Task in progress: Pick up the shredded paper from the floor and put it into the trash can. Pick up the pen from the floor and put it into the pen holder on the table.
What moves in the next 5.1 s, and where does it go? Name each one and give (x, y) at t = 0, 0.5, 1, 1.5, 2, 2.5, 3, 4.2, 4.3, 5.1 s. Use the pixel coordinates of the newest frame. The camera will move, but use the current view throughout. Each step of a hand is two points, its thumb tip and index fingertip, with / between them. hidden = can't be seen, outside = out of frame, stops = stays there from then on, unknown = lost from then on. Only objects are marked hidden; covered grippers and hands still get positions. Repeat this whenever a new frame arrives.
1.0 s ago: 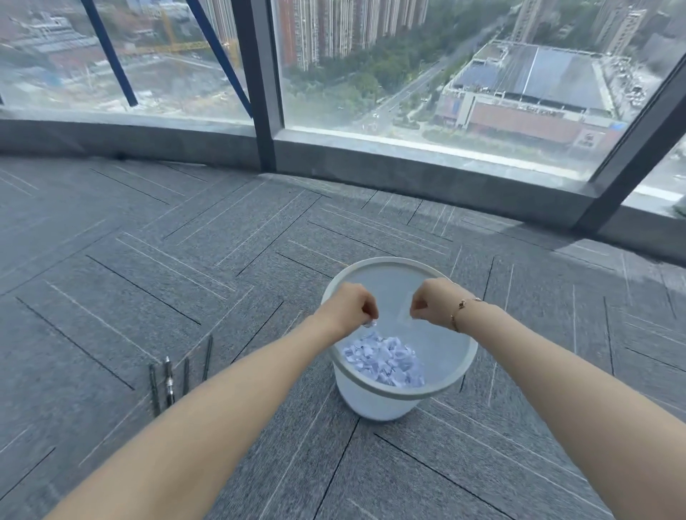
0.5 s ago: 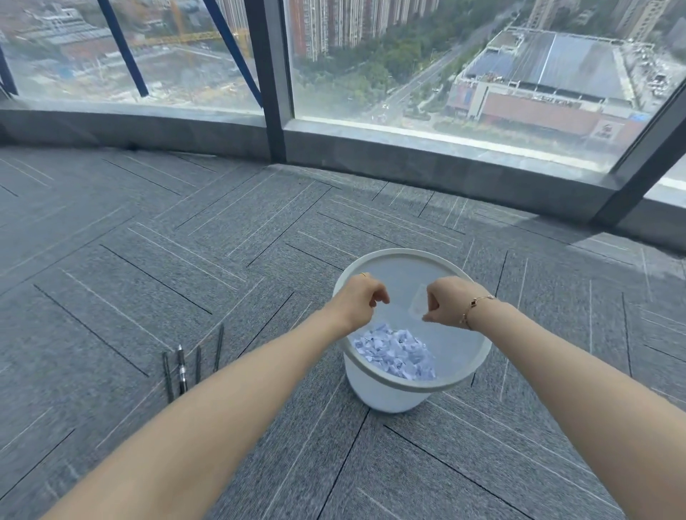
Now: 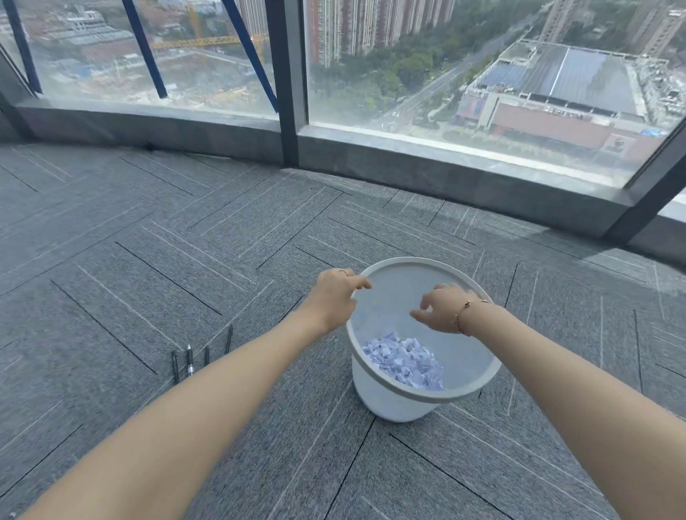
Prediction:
dark slim pencil: (175, 368) (175, 368) (175, 368) (175, 368) (164, 360) (161, 364) (159, 364) outside hidden hidden
black and silver pen: (190, 361) (190, 361) (190, 361) (190, 361) (190, 361) (168, 377) (163, 371) outside hidden hidden
dark slim pencil: (207, 357) (207, 357) (207, 357) (207, 357) (207, 357) (195, 376) (208, 379) outside hidden hidden
dark slim pencil: (228, 340) (228, 340) (228, 340) (228, 340) (228, 361) (209, 368) (211, 373) outside outside hidden
left hand: (350, 295)/(369, 283) (229, 306)/(236, 305) (146, 370)/(147, 369) (175, 371)/(168, 382) (183, 365)/(175, 367) (177, 375)/(173, 376) (171, 371)/(164, 380) outside outside unknown
right hand: (412, 308)/(431, 314) (333, 263)/(340, 274) (257, 327)/(259, 333) (243, 351)/(247, 355) (224, 363)/(233, 360) (203, 367)/(215, 366) (209, 377)/(214, 374) (10, 22)/(61, 66) outside unknown

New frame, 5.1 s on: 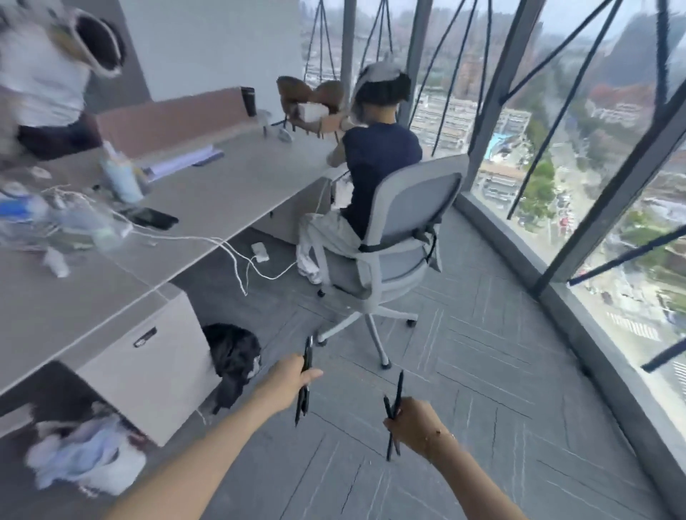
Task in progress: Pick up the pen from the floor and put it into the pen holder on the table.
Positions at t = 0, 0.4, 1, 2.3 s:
dark slim pencil: (303, 381) (156, 343) (30, 309) outside
black and silver pen: (308, 376) (160, 339) (31, 301) outside
dark slim pencil: (392, 426) (249, 341) (122, 280) outside
dark slim pencil: (394, 415) (249, 328) (117, 263) outside
left hand: (322, 369)/(302, 380) (174, 329)/(151, 340) (44, 298)/(23, 301) outside
right hand: (388, 418)/(392, 422) (247, 333)/(250, 339) (114, 269)/(119, 268) outside

